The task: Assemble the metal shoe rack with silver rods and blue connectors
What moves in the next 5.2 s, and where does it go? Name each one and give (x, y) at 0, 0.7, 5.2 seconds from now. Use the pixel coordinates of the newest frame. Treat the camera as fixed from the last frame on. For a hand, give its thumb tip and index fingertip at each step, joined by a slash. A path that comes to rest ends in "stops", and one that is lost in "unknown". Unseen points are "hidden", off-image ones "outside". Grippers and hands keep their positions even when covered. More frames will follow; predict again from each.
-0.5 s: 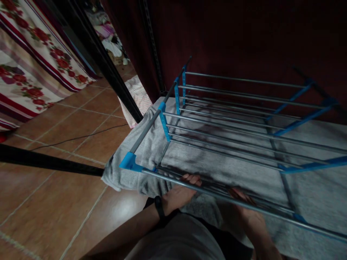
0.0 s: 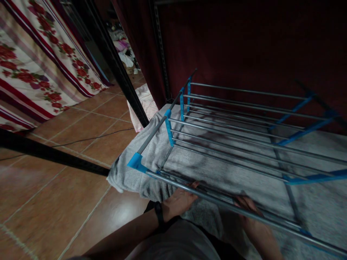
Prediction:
metal shoe rack with blue connectors: (230, 148) (230, 148) (240, 147)
silver metal rod: (220, 194) (216, 189) (254, 219)

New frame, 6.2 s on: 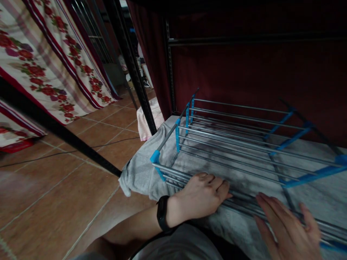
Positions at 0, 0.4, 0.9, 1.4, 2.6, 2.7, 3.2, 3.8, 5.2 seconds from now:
metal shoe rack with blue connectors: (230, 153) (229, 153) (226, 150) (226, 152) (230, 149) (229, 148) (228, 146) stops
silver metal rod: (239, 196) (235, 195) (227, 192) (227, 192) (228, 191) stops
left hand: (232, 198)/(226, 187) (207, 189)/(210, 177) (190, 178)/(201, 174) (190, 180)/(202, 175) (156, 140)/(168, 149) (154, 140)/(168, 149) (147, 141)/(168, 148) (147, 141)/(168, 147) (150, 140)/(168, 147)
right hand: (266, 226)/(259, 211) (268, 218)/(258, 197) (252, 209)/(249, 194) (249, 205)/(242, 190) (255, 203)/(244, 189) (253, 202)/(243, 188) (210, 193)/(202, 176) (198, 180)/(188, 167) (201, 183)/(189, 167)

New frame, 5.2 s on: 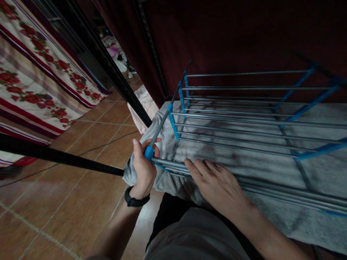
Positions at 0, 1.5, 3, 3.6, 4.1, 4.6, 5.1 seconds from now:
left hand: (134, 139)/(159, 142) (146, 141)/(159, 142) stops
right hand: (202, 177)/(187, 162) (200, 173)/(196, 169) (201, 173)/(195, 168) (204, 173)/(196, 169) (201, 173)/(196, 169) (201, 173)/(196, 170) (200, 173)/(194, 167)

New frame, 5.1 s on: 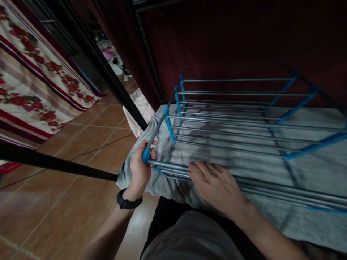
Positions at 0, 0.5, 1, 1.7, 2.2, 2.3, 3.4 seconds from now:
metal shoe rack with blue connectors: (222, 131) (228, 130) (234, 131) (223, 132) (224, 132) (223, 131) (230, 131)
silver metal rod: (230, 180) (233, 178) (242, 175) (232, 175) (229, 177) (229, 178) hidden
left hand: (143, 144)/(153, 145) (144, 146)/(151, 146) (150, 147)/(154, 146) (143, 143)/(162, 148) (138, 147)/(162, 151) (141, 149)/(162, 152) (169, 175)/(167, 172)
right hand: (194, 175)/(189, 169) (197, 174)/(194, 170) (200, 169)/(197, 164) (198, 168)/(195, 161) (198, 172)/(193, 163) (199, 172)/(192, 162) (208, 185)/(200, 177)

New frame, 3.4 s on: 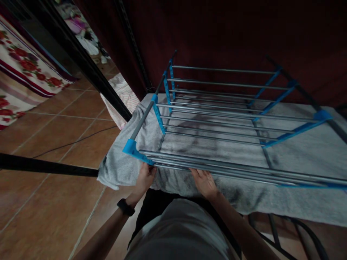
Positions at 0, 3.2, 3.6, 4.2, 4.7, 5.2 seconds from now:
metal shoe rack with blue connectors: (218, 123) (213, 116) (214, 115) (209, 116) (215, 122) (215, 124)
silver metal rod: (214, 175) (204, 169) (206, 167) (204, 167) (214, 174) (212, 175)
right hand: (196, 175)/(188, 168) (279, 188)/(280, 180) (277, 185)/(278, 184) (274, 184)/(276, 184) (238, 192)/(235, 183) (191, 177)/(182, 167)

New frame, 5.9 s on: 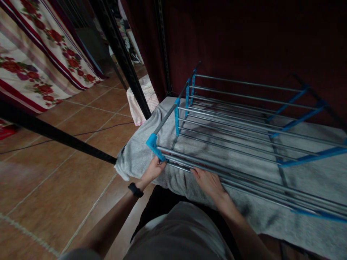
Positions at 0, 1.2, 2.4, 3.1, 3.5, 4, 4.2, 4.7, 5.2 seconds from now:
right hand: (193, 171)/(192, 172) (160, 159)/(166, 157) (165, 160)/(167, 156) (176, 164)/(172, 159) (187, 176)/(185, 169) (186, 172)/(188, 171) stops

